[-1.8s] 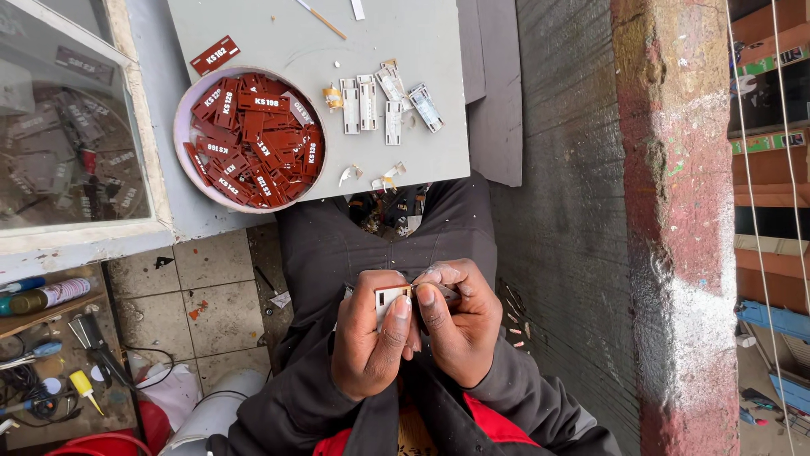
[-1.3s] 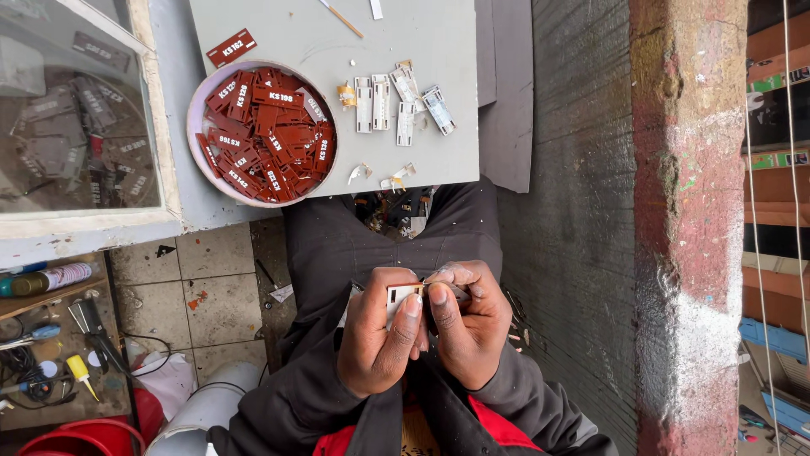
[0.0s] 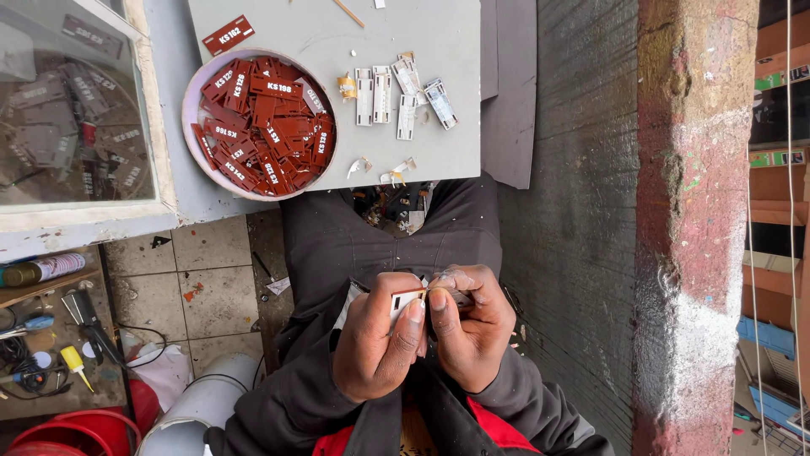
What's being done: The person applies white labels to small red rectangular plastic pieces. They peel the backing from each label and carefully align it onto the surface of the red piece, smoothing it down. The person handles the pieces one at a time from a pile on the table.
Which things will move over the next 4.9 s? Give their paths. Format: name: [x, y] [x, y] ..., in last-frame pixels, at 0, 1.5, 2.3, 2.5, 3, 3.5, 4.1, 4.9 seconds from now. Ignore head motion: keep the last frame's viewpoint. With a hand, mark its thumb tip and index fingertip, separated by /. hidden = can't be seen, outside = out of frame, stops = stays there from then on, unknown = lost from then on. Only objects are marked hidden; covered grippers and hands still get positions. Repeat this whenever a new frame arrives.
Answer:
red plastic tag marked KS 116: [406, 313] [411, 307] [407, 289] [410, 287] [402, 277] [392, 273] [372, 249] [388, 272]
white and yellow backing paper: [405, 308] [412, 302] [406, 290] [407, 289] [401, 294] [403, 310] [454, 285] [415, 270]
small metal blade: [456, 296] [448, 289] [457, 257] [459, 262] [440, 273] [453, 304] [528, 263] [447, 270]
left hand: [420, 306]/[427, 303] [426, 306]/[428, 301] [401, 299]/[430, 242] [407, 301]/[431, 246] [386, 267]/[420, 275] [376, 251]/[407, 269] [352, 230]/[396, 240] [372, 281]/[404, 265]
right hand: [440, 294]/[438, 291] [436, 293]/[447, 292] [454, 277]/[444, 255] [421, 272]/[433, 273] [415, 307]/[417, 297] [430, 337]/[429, 330] [474, 284]/[490, 287] [388, 302]/[408, 287]

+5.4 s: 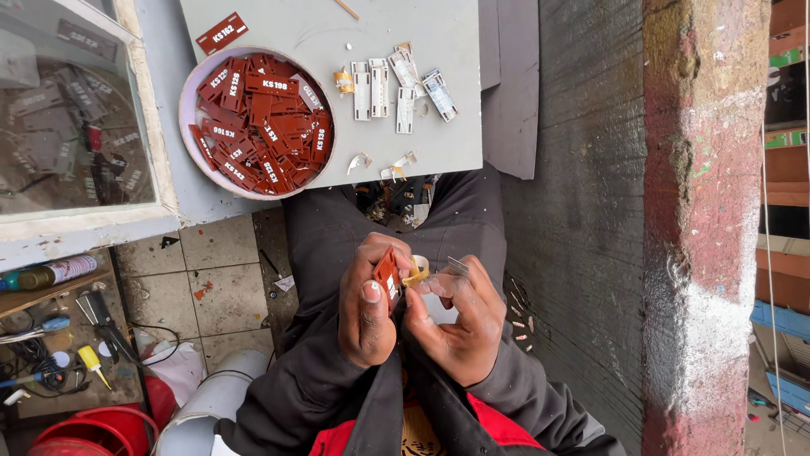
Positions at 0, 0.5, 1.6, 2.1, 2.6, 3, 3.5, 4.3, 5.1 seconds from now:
red plastic tag marked KS 116: [389, 276] [391, 283] [391, 286] [396, 284] [380, 251] [384, 258] [387, 261] [397, 268] [353, 272]
small metal blade: [457, 263] [468, 265] [461, 258] [467, 265] [448, 247] [413, 265] [408, 263] [407, 271] [382, 266]
left hand: [367, 289]/[404, 268] [369, 295]/[409, 273] [365, 290]/[411, 278] [372, 283]/[414, 258] [356, 233]/[398, 230] [357, 238]/[403, 238] [361, 240]/[405, 240] [408, 261]/[436, 243] [321, 255]/[380, 244]
right hand: [412, 287]/[421, 291] [421, 282]/[429, 286] [409, 288]/[424, 287] [422, 291]/[430, 282] [447, 264]/[436, 265] [425, 261]/[420, 298] [420, 261]/[417, 293] [419, 268]/[418, 298] [392, 269]/[398, 296]

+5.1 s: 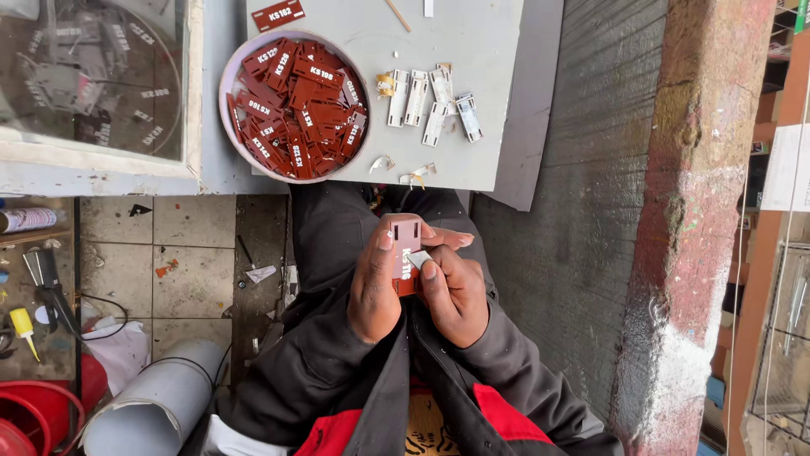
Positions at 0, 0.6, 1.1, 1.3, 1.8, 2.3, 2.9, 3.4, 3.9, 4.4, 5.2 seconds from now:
red plastic tag marked KS 116: [405, 257] [413, 245] [391, 225] [406, 217] [433, 200] [429, 211] [425, 213] [427, 215] [430, 211] [424, 211] [358, 161]
small metal blade: [420, 260] [459, 263] [446, 251] [444, 246] [462, 240] [459, 244] [458, 248] [458, 250] [461, 246] [455, 246] hidden
left hand: [381, 235]/[432, 236] [389, 230]/[433, 221] [404, 234]/[391, 176] [411, 245]/[403, 168] [422, 222]/[422, 204] [428, 226]/[432, 224] [424, 232]/[424, 227] [421, 230]/[424, 226] [415, 219]/[423, 213] [426, 225]/[417, 219] [334, 208]/[338, 213]
right hand: [433, 263]/[429, 291] [474, 256]/[451, 288] [429, 243]/[416, 236] [415, 241]/[418, 239] [437, 225]/[443, 227] [432, 233]/[435, 236] [434, 238]/[439, 242] [435, 239]/[439, 244] [433, 233]/[438, 240] [428, 235]/[432, 239] [393, 181]/[386, 187]

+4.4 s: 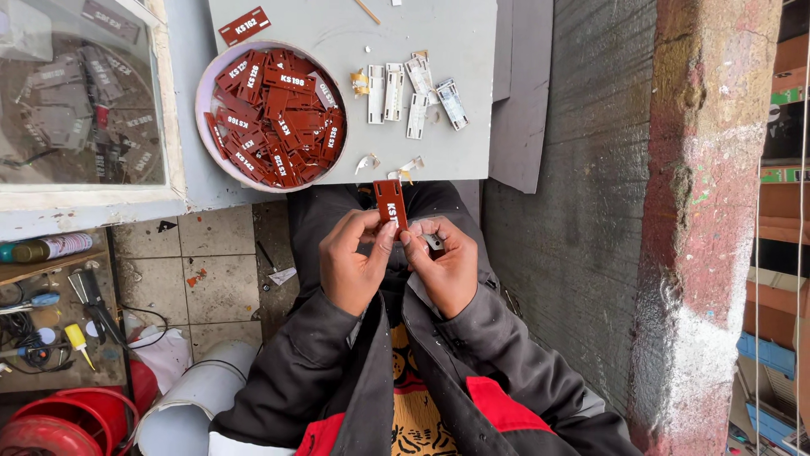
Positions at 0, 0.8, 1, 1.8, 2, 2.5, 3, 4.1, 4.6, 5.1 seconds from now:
red plastic tag marked KS 116: [391, 209] [331, 162] [237, 116] hidden hidden hidden hidden hidden hidden hidden
small metal blade: [433, 241] hidden hidden hidden hidden hidden [437, 210] [443, 225] stops
white paper-covered plastic tag: [416, 117] [416, 117] [416, 117] [428, 114] [422, 129] [395, 187] [389, 218] [400, 237] stops
left hand: [395, 223]/[387, 217] [309, 213]/[315, 217] [310, 216]/[317, 218] [336, 226]/[347, 227] [338, 225]/[349, 225] [388, 189]/[400, 180] [387, 210]/[397, 211] [402, 235]/[414, 217] stops
right hand: [403, 232]/[409, 235] [369, 178]/[366, 184] [353, 167]/[349, 168] [412, 135]/[426, 133] [418, 135]/[421, 141] [405, 198]/[401, 202] [435, 217]/[433, 209] [427, 217]/[424, 221] stops

